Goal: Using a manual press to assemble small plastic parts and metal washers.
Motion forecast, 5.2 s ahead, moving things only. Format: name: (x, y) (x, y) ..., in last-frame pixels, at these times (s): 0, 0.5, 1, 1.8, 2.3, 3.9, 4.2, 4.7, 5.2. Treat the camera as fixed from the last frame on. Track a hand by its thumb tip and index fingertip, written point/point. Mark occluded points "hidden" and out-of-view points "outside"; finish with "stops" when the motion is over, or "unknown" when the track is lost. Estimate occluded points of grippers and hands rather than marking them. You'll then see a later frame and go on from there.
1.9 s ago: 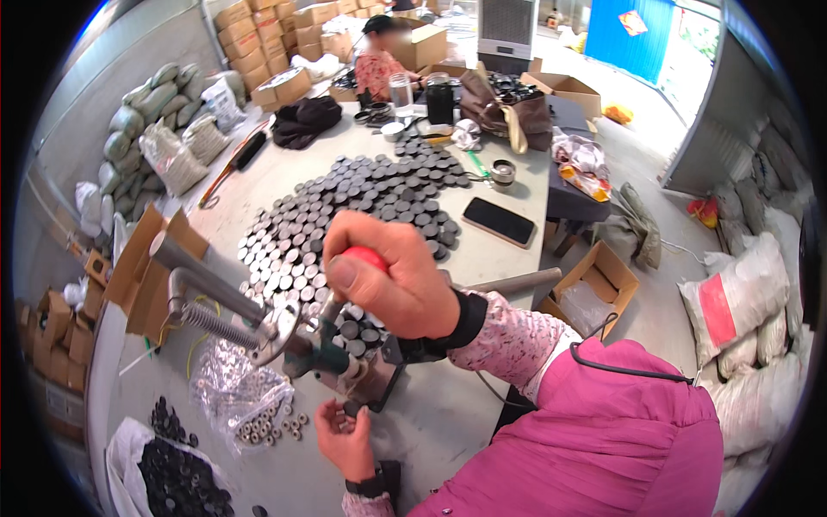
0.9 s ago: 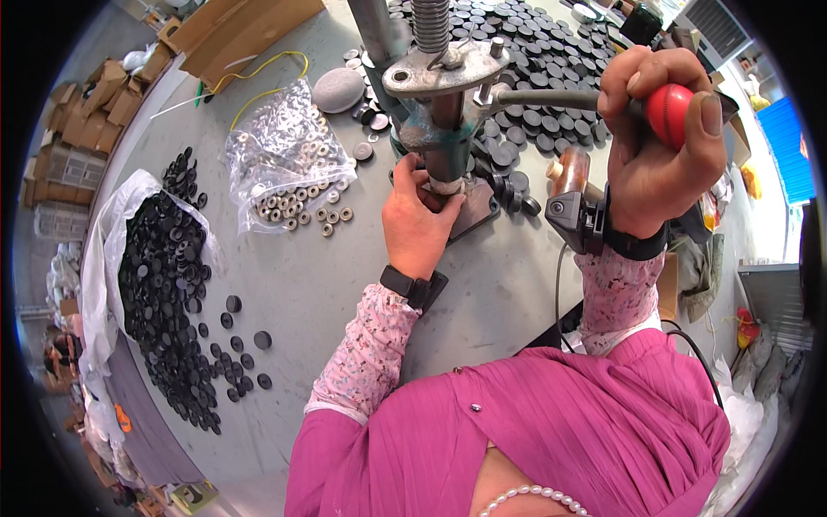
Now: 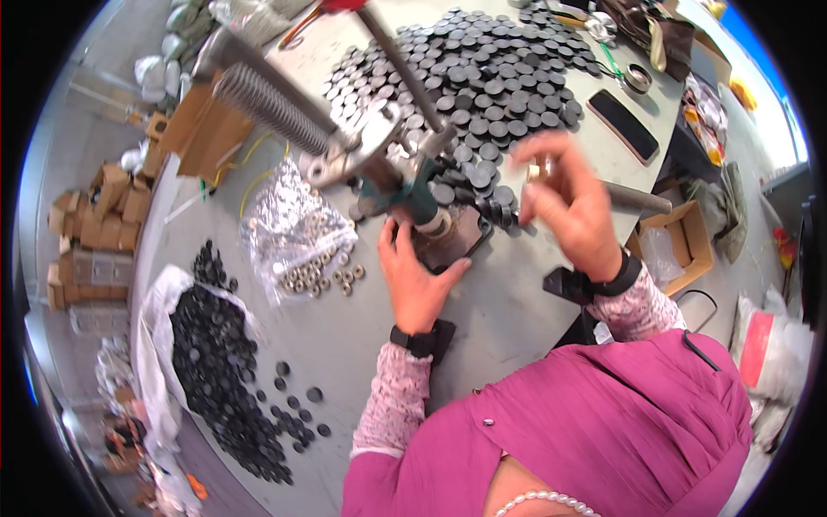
press lever with red ball knob: (394, 58) (394, 58) (394, 58) (394, 58) (394, 58) (394, 58) (394, 58) (403, 176) (510, 357)
black plastic cap: hidden hidden hidden hidden (316, 384) (423, 345) (427, 341) (429, 324) hidden
left hand: (463, 263)/(409, 220) (376, 191)/(369, 181) (427, 230)/(432, 170) (352, 325)/(337, 308) (321, 378)/(306, 372) (448, 334)/(430, 325) (446, 330)/(425, 317) (451, 317)/(429, 306) (373, 336)/(334, 319)
right hand: (533, 191)/(522, 160) (458, 196)/(445, 171) (442, 171)/(424, 148) (438, 210)/(420, 202) (415, 193)/(403, 175) (436, 305)/(424, 297) (460, 187)/(444, 165) (183, 119)/(221, 73) (572, 425)/(578, 402)

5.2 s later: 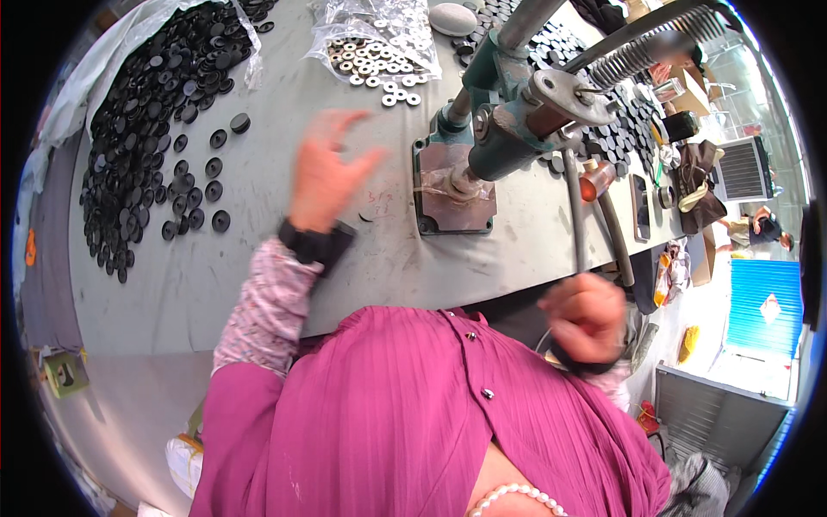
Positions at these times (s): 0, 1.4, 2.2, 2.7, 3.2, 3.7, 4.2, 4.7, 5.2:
press lever with red ball knob: (575, 226) (574, 232) (624, 101) (638, 24) outside outside (608, 11) stops
left hand: (379, 156)/(359, 112) (232, 193)/(215, 175) (342, 199)/(330, 194) (240, 181)/(236, 175) (189, 159)/(165, 159) (338, 281)/(293, 273) (277, 292)/(226, 283) (284, 331)/(220, 333) (298, 356)/(225, 361)
right hand: (570, 338)/(575, 321) (563, 330)/(577, 303) outside (639, 12)/outside outside outside outside outside outside

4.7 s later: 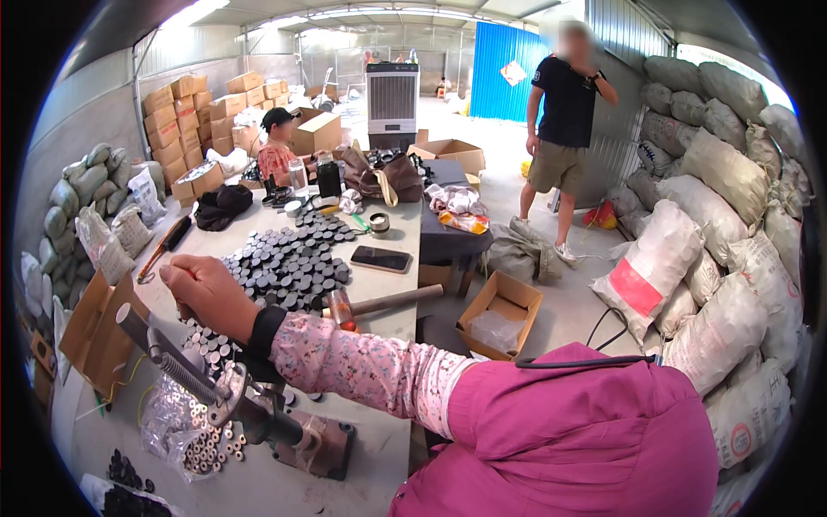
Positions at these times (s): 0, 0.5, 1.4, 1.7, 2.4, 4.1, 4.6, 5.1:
press lever with red ball knob: (189, 308) (187, 307) (190, 305) (186, 308) (187, 314) hidden hidden (204, 387)

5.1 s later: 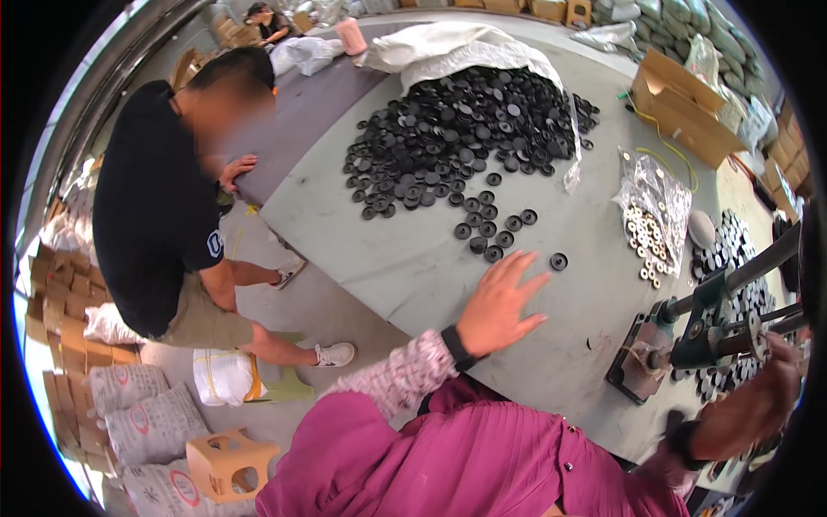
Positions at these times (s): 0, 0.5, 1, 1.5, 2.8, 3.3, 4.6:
bunch of black plastic caps: (523, 153) (523, 153) (515, 144) (533, 190) (522, 246) stops
left hand: (542, 316)/(546, 277) (509, 239)/(524, 220) (516, 175)/(499, 115) (530, 220)/(521, 165) (483, 325)/(465, 284) (469, 313)/(462, 289) (462, 318)/(461, 299)
right hand: (768, 398)/(779, 359) (534, 156)/(542, 146) (523, 131)/(534, 119) (527, 170)/(534, 153) (552, 250)/(563, 228) (554, 248)/(561, 225) unknown

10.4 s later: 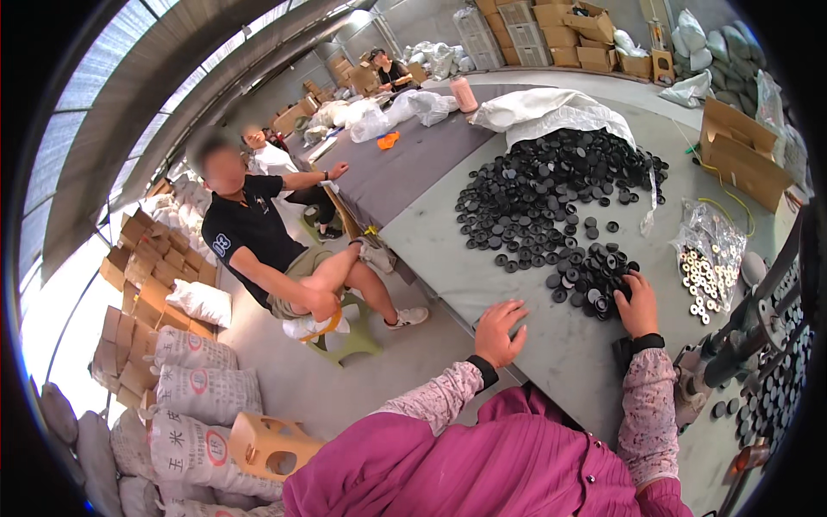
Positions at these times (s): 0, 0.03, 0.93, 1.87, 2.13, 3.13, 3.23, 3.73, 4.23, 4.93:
bunch of black plastic caps: (592, 279) (592, 279) (592, 279) (592, 279) (592, 279) (592, 279) (592, 279) (597, 274) (602, 260) (608, 261)
left hand: (524, 327)/(525, 311) (523, 326)/(525, 310) (519, 323)/(523, 307) (519, 323)/(523, 307) (521, 324)/(524, 308) (523, 322)/(526, 307) (522, 324)/(525, 309) (585, 328)/(592, 291) (574, 297)/(596, 276) (619, 257)/(622, 254)
right hand: (618, 294)/(625, 277) (619, 293)/(625, 276) (616, 290)/(622, 274) (616, 292)/(623, 277) (617, 292)/(625, 282) (622, 289)/(629, 280) (621, 290)/(628, 282) (633, 272)/(634, 266) (623, 313)/(631, 293) (621, 313)/(631, 298)

